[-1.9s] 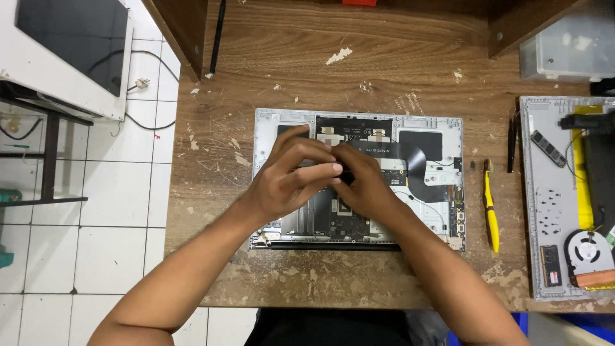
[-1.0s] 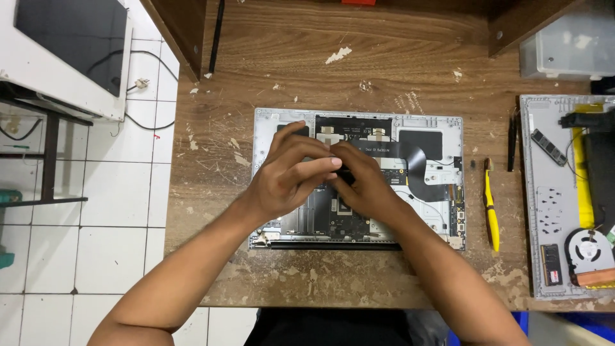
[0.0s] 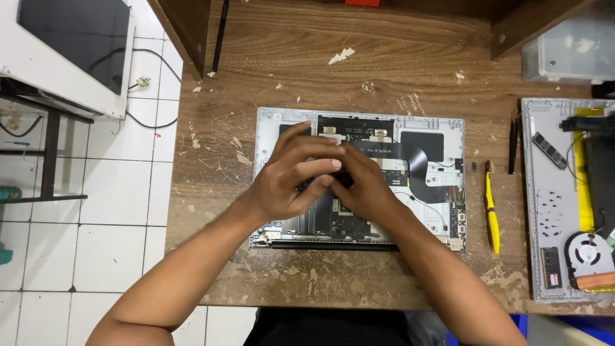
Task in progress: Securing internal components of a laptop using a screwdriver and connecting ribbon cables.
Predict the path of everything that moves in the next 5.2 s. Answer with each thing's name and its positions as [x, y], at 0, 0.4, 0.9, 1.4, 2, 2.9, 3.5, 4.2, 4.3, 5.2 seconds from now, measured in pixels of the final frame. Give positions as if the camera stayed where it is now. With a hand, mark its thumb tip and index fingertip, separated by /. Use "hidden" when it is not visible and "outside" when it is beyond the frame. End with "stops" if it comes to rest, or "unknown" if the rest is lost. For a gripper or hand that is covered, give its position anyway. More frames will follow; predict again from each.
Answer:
black and orange screwdriver: [343, 176] [342, 176] [341, 177] [340, 178] [331, 159] [371, 162] [400, 164] [389, 156] [389, 153] [394, 156]
opened silver laptop: [359, 181] [359, 181] [359, 181] [359, 181] [359, 181] [395, 186] [412, 186] stops
left hand: [336, 180]/[344, 167] [334, 171]/[344, 164] [335, 174]/[344, 168] [334, 176]/[343, 168] [312, 144]/[295, 106] [335, 164]/[317, 122] [344, 183]/[345, 149] [383, 170]/[397, 136] [394, 164]/[408, 131] [394, 167]/[405, 130]
right hand: [330, 175]/[322, 156] [326, 176]/[320, 160] [325, 174]/[319, 161] [320, 174]/[322, 160] [322, 170]/[326, 164] [357, 170]/[356, 162] [380, 172]/[380, 163] [385, 176]/[376, 159] [387, 174]/[377, 157] [381, 168]/[380, 160]

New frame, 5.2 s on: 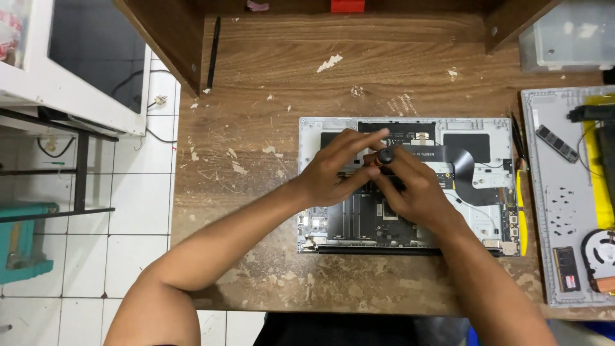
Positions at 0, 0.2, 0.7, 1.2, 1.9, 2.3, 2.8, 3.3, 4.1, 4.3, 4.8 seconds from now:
black and orange screwdriver: [381, 159] [383, 161] [386, 158] [383, 165] [384, 163] [385, 161] [391, 168] [386, 161] [382, 166] [371, 163] [386, 161]
left hand: [379, 170]/[384, 133] [376, 170]/[387, 152] [380, 171]/[389, 151] [380, 177]/[386, 161] [380, 174]/[386, 153] [375, 173]/[391, 159] [379, 174]/[388, 165] [376, 171]/[394, 159] [382, 178]/[375, 169] [376, 174]/[393, 158] [377, 174]/[391, 162]
right hand: [368, 171]/[367, 163] [371, 172]/[370, 168] [374, 170]/[377, 161] [369, 173]/[377, 167] [369, 174]/[374, 163] [375, 178]/[369, 169] [373, 178]/[377, 170] [375, 177]/[370, 168] [371, 173]/[373, 166] [375, 178]/[367, 168] [379, 177]/[370, 166]

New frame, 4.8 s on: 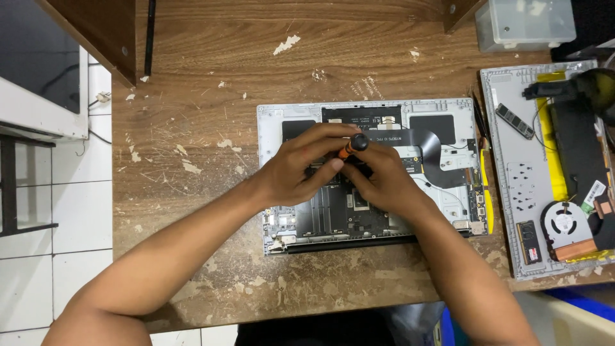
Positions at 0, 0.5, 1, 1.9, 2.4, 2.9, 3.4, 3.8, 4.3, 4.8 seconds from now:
black and orange screwdriver: [353, 147] [357, 154] [353, 159] [357, 157] [350, 152] [349, 150] [344, 154] [347, 159] [355, 154] [363, 155]
left hand: [344, 162]/[358, 147] [351, 166]/[350, 152] [350, 172]/[346, 157] [346, 164]/[361, 153] [344, 162]/[360, 144] [352, 169]/[353, 145] [351, 171]/[343, 155] [351, 170]/[345, 157] [352, 165]/[353, 151] [352, 164]/[363, 150]
right hand: [346, 166]/[336, 154] [333, 162]/[341, 160] [334, 165]/[340, 157] [343, 171]/[342, 173] [347, 164]/[336, 163] [342, 164]/[333, 157] [341, 166]/[337, 159] [336, 166]/[338, 153] stops

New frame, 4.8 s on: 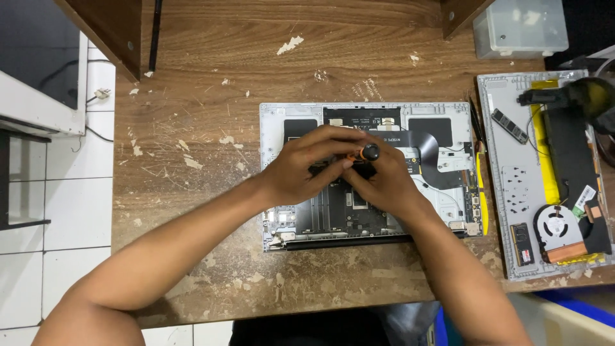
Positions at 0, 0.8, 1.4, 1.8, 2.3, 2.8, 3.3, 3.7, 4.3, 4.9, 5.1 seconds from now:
black and orange screwdriver: [364, 154] [356, 143] [360, 156] [357, 157] [353, 161] [354, 160] [357, 153] [358, 160] [361, 162] [356, 164] [359, 159]
left hand: [353, 161]/[365, 148] [352, 162]/[360, 140] [353, 166]/[355, 153] [348, 162]/[363, 150] [354, 169]/[354, 155] [353, 169]/[356, 155] [346, 159]/[361, 148] [354, 172]/[359, 153] [353, 170]/[358, 153] [353, 171]/[355, 158] [347, 164]/[365, 153]

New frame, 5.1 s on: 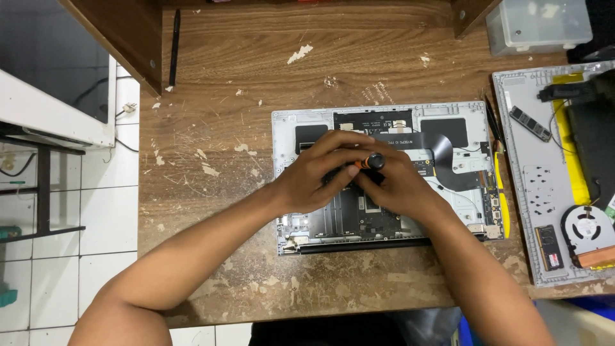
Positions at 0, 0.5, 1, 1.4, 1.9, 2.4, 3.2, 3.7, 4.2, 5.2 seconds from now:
black and orange screwdriver: [369, 162] [368, 163] [366, 166] [360, 152] [369, 150] [363, 158] [365, 161] [367, 158] [371, 171] [374, 163]
left hand: [356, 168]/[374, 157] [364, 172]/[361, 159] [364, 174]/[360, 161] [357, 162]/[367, 152] [355, 160]/[369, 149] [363, 169]/[366, 152] [360, 169]/[370, 159] [357, 167]/[369, 157] [364, 177]/[358, 166] [360, 173]/[364, 160]
right hand: [351, 169]/[346, 163] [352, 170]/[351, 158] [354, 173]/[349, 162] [357, 170]/[347, 167] [359, 170]/[351, 167] [352, 167]/[351, 162] [350, 174]/[344, 166] [356, 173]/[349, 163] [354, 175]/[350, 164] [351, 166]/[361, 166]

